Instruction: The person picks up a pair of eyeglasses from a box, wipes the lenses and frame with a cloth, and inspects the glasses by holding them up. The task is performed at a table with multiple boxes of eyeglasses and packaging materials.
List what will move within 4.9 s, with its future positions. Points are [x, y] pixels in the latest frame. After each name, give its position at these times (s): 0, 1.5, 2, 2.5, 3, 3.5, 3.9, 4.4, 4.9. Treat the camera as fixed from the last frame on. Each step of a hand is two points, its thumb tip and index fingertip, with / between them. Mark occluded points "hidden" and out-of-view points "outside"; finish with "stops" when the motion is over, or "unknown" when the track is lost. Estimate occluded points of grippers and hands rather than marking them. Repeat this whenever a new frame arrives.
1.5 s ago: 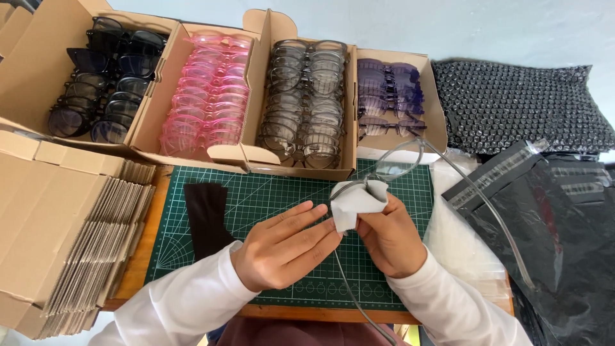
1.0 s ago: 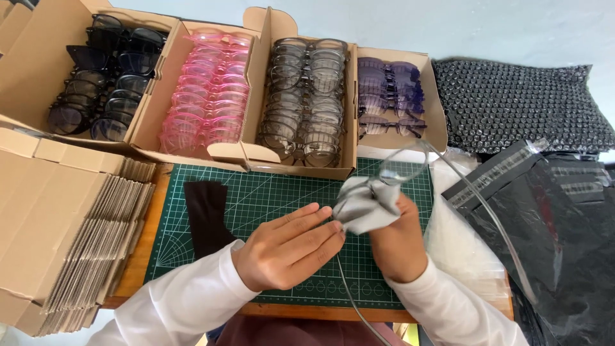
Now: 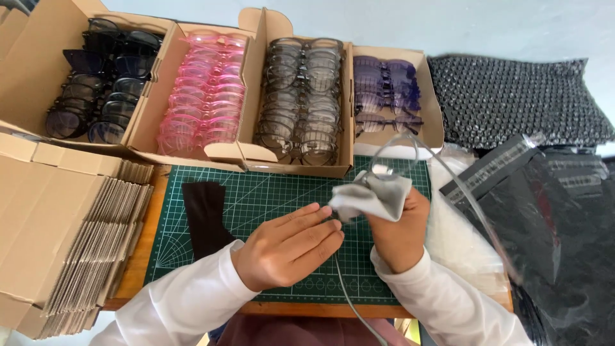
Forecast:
clear gray-framed eyeglasses: [368, 179] [375, 168] [372, 166] [374, 168] [379, 167] [376, 185] [376, 183] [369, 178] [368, 179]
light gray cleaning cloth: [373, 198] [376, 188] [373, 187] [376, 188] [381, 190] [360, 201] [362, 201] [362, 198] [354, 199]
right hand: [349, 194]/[355, 188] [357, 184]/[363, 181] [353, 182]/[359, 178] [358, 185]/[363, 181] [362, 192]/[369, 176] [331, 212]/[334, 207] [342, 203]/[339, 194] [353, 192]/[356, 201] [335, 210]/[336, 205]

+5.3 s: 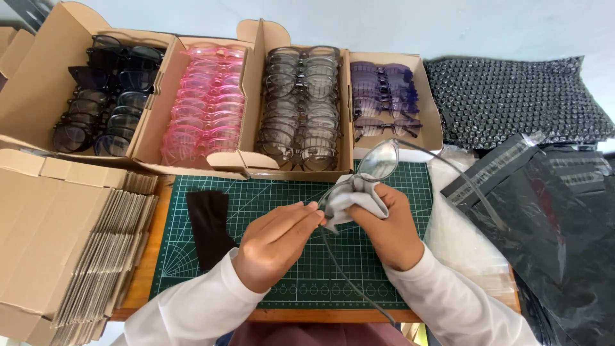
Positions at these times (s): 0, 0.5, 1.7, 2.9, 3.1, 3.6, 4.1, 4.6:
clear gray-framed eyeglasses: [357, 179] [363, 184] [349, 181] [355, 199] [350, 198] [346, 199] [343, 191] [341, 203]
light gray cleaning cloth: [355, 200] [354, 204] [355, 207] [413, 166] [411, 165] [418, 149] [408, 166] [373, 182]
left hand: [319, 222]/[320, 218] [328, 229]/[328, 224] [327, 231]/[324, 226] [314, 235]/[317, 232] [311, 232]/[314, 221] [303, 222]/[305, 217] [290, 213]/[292, 208] [299, 236]/[302, 227]
right hand: [346, 207]/[353, 213] [335, 212]/[335, 203] [346, 202]/[351, 216] [402, 163]/[427, 196] [400, 165]/[428, 194] [424, 155]/[424, 157] [451, 183]/[449, 172] [373, 180]/[370, 180]

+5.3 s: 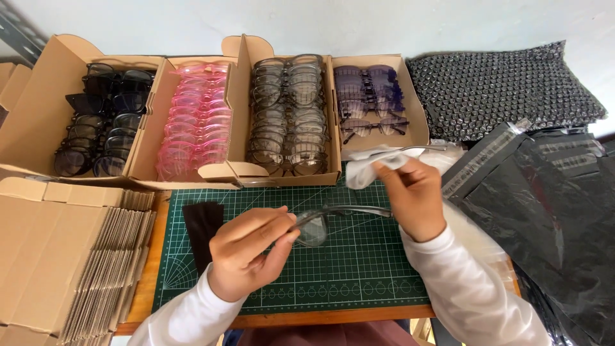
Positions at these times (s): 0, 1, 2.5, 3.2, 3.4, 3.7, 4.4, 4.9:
clear gray-framed eyeglasses: [334, 200] [333, 197] [315, 195] [314, 208] [315, 204] [319, 197] [319, 196] [316, 226]
light gray cleaning cloth: [375, 165] [384, 160] [351, 204] [338, 242] [373, 235] [359, 240] [388, 227] [412, 247]
left hand: [294, 233]/[295, 224] [293, 226]/[292, 217] [304, 231]/[299, 226] [311, 248]/[306, 247] [319, 248]/[307, 239] [313, 241]/[306, 235] [317, 242]/[306, 236] [286, 225]/[271, 179]
right hand: [370, 165]/[361, 178] [383, 160]/[381, 158] [379, 200]/[375, 209] [315, 251]/[312, 247] [377, 232]/[362, 224] [360, 249]/[353, 225] [387, 235]/[370, 238] [426, 247]/[411, 258]

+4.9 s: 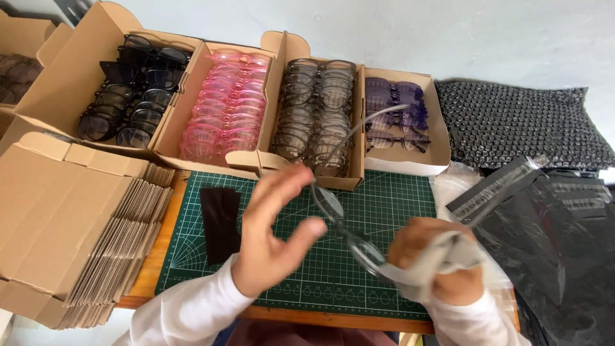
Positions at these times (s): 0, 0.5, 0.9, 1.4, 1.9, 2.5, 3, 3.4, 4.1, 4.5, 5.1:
clear gray-framed eyeglasses: [342, 228] [349, 223] [345, 215] [331, 188] [335, 193] [346, 196] [355, 210] [365, 234] [382, 235] [375, 241] [373, 234]
light gray cleaning cloth: [437, 261] [440, 200] [423, 201] [356, 215] [357, 226] [394, 217] [408, 221] [402, 216] [419, 221] [420, 221] [408, 222]
left hand: [322, 221]/[311, 174] [290, 192]/[301, 155] [282, 200]/[290, 189] [261, 182]/[271, 183] [269, 184]/[279, 184] [283, 189]/[293, 184] [292, 208]/[298, 197] [308, 236]/[311, 228] [314, 234]/[316, 226] [306, 239]/[307, 231] [315, 232]/[316, 225]
right hand: [453, 264]/[435, 272] [438, 202]/[419, 177] [438, 193]/[439, 191] [360, 204]/[356, 216] [358, 206]/[358, 226] [426, 221]/[406, 204] [424, 232]/[399, 188] [404, 239]/[387, 199] [419, 239]/[406, 228] [429, 247]/[402, 230] [413, 242]/[381, 219]

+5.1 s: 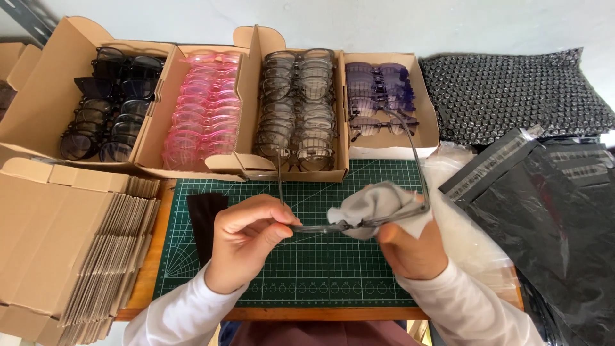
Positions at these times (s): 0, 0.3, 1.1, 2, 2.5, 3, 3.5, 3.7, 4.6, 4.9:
clear gray-framed eyeglasses: [348, 226] [353, 220] [375, 212] [366, 207] [365, 207] [359, 202] [367, 209] [366, 204] [367, 206] [374, 212]
light gray cleaning cloth: [382, 210] [386, 204] [362, 228] [343, 216] [333, 211] [350, 205] [352, 212] [358, 208] [356, 211] [351, 220]
left hand: [290, 229]/[290, 222] [290, 223]/[291, 214] [284, 234]/[290, 223] [302, 235]/[308, 223] [302, 226]/[301, 215] [302, 225]/[305, 220] [309, 228]/[309, 223] [307, 227]/[309, 221] [310, 230]/[312, 222] [313, 233]/[317, 224]
right hand: [385, 231]/[358, 209] [391, 216]/[376, 203] [373, 228]/[372, 221] [330, 229]/[337, 195] [308, 234]/[336, 195] [344, 212]/[345, 185] [335, 227]/[345, 205] [349, 213]/[352, 202] [341, 222]/[343, 204] [319, 240]/[333, 210]

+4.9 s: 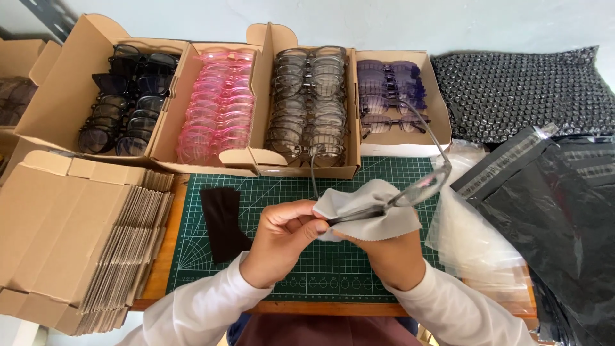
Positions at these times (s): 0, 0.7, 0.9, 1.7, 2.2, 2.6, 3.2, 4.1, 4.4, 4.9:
clear gray-framed eyeglasses: [388, 205] [383, 204] [376, 198] [350, 192] [348, 195] [355, 195] [351, 192] [351, 187] [350, 189] [344, 186]
light gray cleaning cloth: [366, 211] [365, 208] [360, 210] [372, 186] [373, 203] [375, 200] [375, 189] [389, 181] [386, 182] [381, 180]
left hand: [328, 225]/[332, 216] [318, 218]/[320, 208] [314, 215]/[318, 207] [300, 212]/[298, 202] [277, 210]/[281, 204] [289, 218]/[291, 215] [297, 218]/[295, 217] [298, 234]/[294, 229] [301, 231]/[294, 229] [290, 218]/[287, 216]
right hand: [334, 231]/[347, 203] [331, 227]/[350, 209] [327, 224]/[339, 216] [382, 175]/[378, 202] [374, 193]/[387, 221] [409, 191]/[385, 214] [385, 180]/[380, 194] [416, 193]/[392, 196] [399, 180]/[394, 187] [383, 179]/[387, 186]

